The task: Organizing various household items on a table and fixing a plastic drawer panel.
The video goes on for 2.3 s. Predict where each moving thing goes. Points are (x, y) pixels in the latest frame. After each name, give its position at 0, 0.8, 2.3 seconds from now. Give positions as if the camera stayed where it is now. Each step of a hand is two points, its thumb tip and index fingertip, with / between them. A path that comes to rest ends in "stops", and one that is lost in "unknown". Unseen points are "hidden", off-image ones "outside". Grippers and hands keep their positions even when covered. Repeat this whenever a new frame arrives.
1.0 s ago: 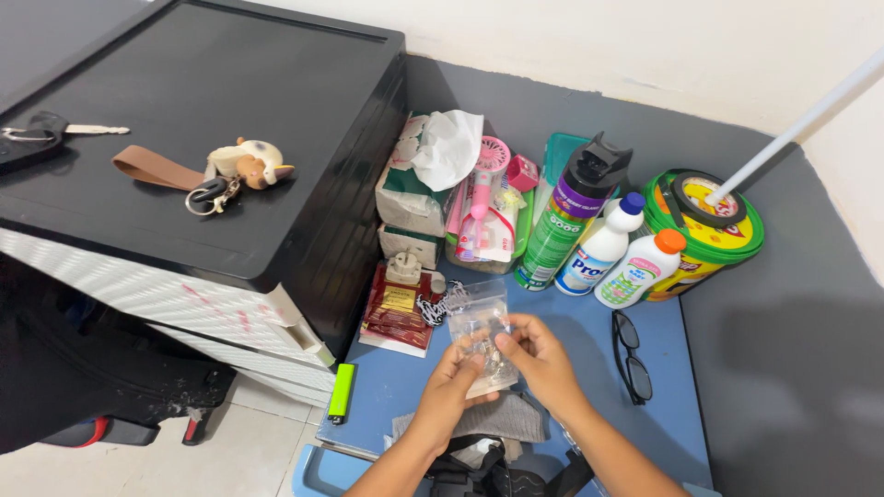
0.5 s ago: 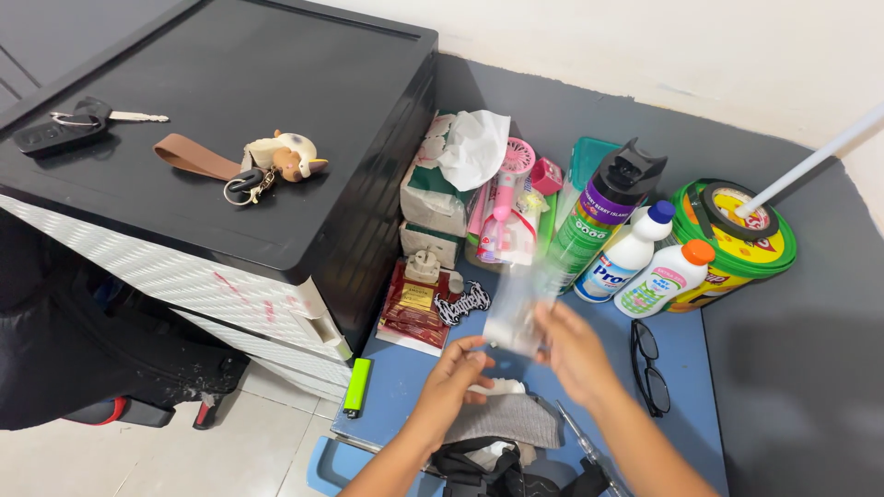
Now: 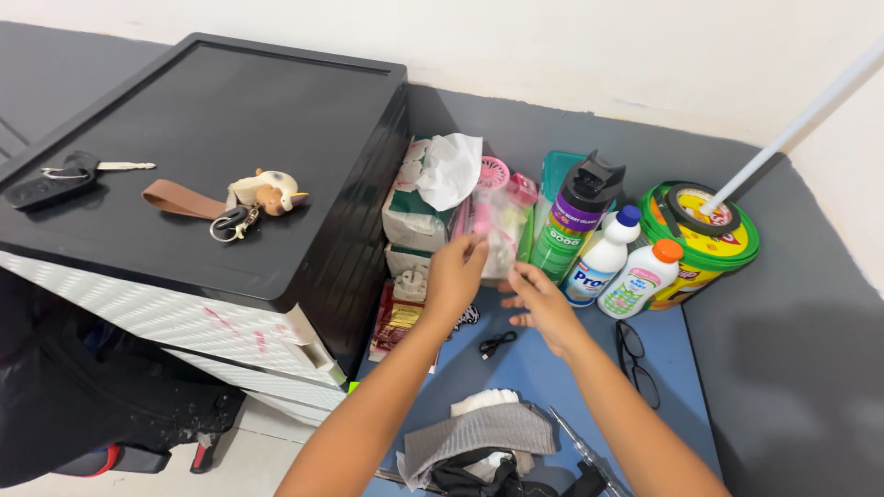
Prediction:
small clear plastic bag with metal parts: (495, 237) (519, 212) (503, 202)
left hand: (485, 246)/(482, 246) (507, 212)/(514, 197) (547, 339)/(553, 321)
right hand: (514, 276)/(507, 271) (566, 326)/(547, 324) (724, 455)/(705, 428)

